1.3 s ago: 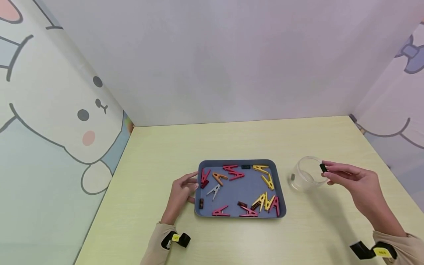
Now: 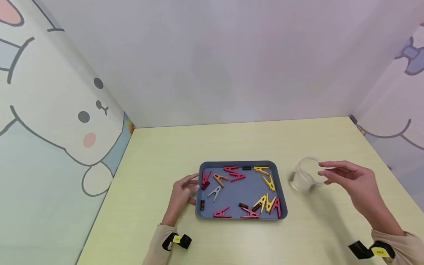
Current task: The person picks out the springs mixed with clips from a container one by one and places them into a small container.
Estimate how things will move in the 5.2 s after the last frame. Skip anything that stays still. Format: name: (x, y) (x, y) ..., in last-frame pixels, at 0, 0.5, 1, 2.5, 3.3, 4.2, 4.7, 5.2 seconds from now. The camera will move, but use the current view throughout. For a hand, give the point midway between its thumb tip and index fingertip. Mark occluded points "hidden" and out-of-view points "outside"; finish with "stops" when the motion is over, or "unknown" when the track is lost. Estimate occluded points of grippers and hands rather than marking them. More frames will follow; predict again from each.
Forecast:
right hand: (329, 170) (324, 172) (316, 172) (293, 170) (281, 169) (269, 169) (265, 170) (262, 170)

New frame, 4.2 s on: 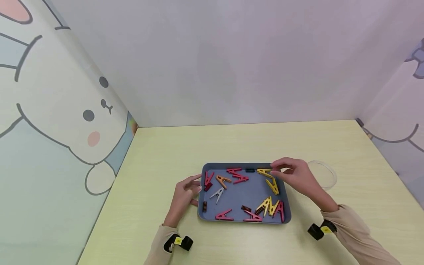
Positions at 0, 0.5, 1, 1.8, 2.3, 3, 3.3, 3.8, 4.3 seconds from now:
right hand: (273, 172) (269, 172) (265, 172) (258, 175) (255, 174) (254, 177) (253, 177) (252, 176) (252, 173)

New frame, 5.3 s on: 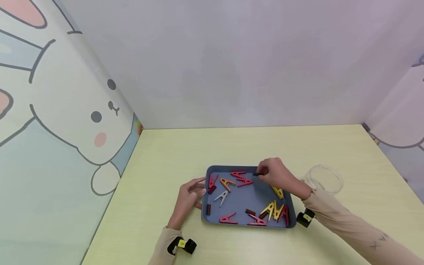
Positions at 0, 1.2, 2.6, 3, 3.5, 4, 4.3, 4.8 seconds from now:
small black spring: (256, 174) (263, 173) (276, 173) (282, 172) (289, 172) (297, 171) (301, 172) (311, 172)
right hand: (259, 178) (267, 177) (282, 178) (288, 177) (296, 176) (304, 176) (309, 176) (320, 177)

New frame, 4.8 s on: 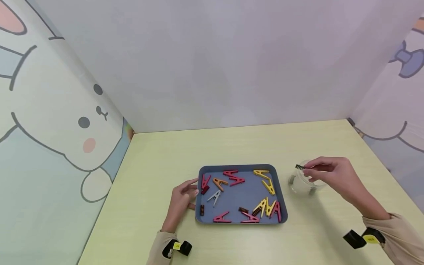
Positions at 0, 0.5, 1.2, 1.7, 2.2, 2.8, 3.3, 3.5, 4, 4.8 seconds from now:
small black spring: (299, 167) (308, 168) (311, 171) (309, 173) (309, 173) (293, 183) stops
right hand: (308, 171) (317, 172) (319, 172) (315, 172) (315, 172) (314, 171) (309, 172) (306, 173) (299, 178) (290, 185)

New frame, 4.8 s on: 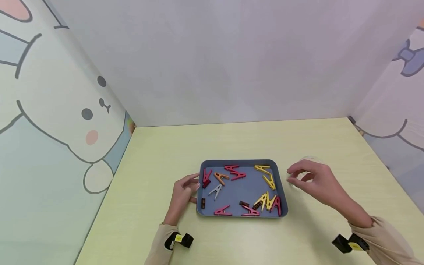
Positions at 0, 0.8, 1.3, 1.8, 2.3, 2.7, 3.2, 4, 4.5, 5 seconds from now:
right hand: (291, 179) (282, 185) (276, 191) (270, 195) (263, 202) (261, 207) (260, 205) stops

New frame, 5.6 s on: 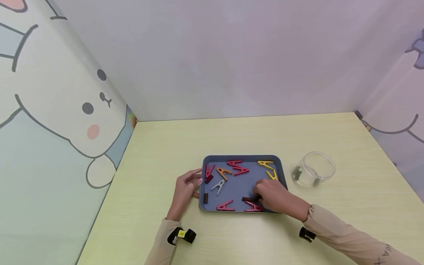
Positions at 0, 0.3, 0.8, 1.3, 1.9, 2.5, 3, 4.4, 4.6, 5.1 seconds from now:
small brown spring: (256, 198) (256, 195) (257, 191) (259, 189) (262, 186) (263, 182) (266, 179) (282, 173) (286, 171) (292, 169)
right hand: (261, 200) (261, 198) (260, 194) (262, 193) (266, 191) (267, 187) (271, 183) (291, 176) (294, 175) (301, 172)

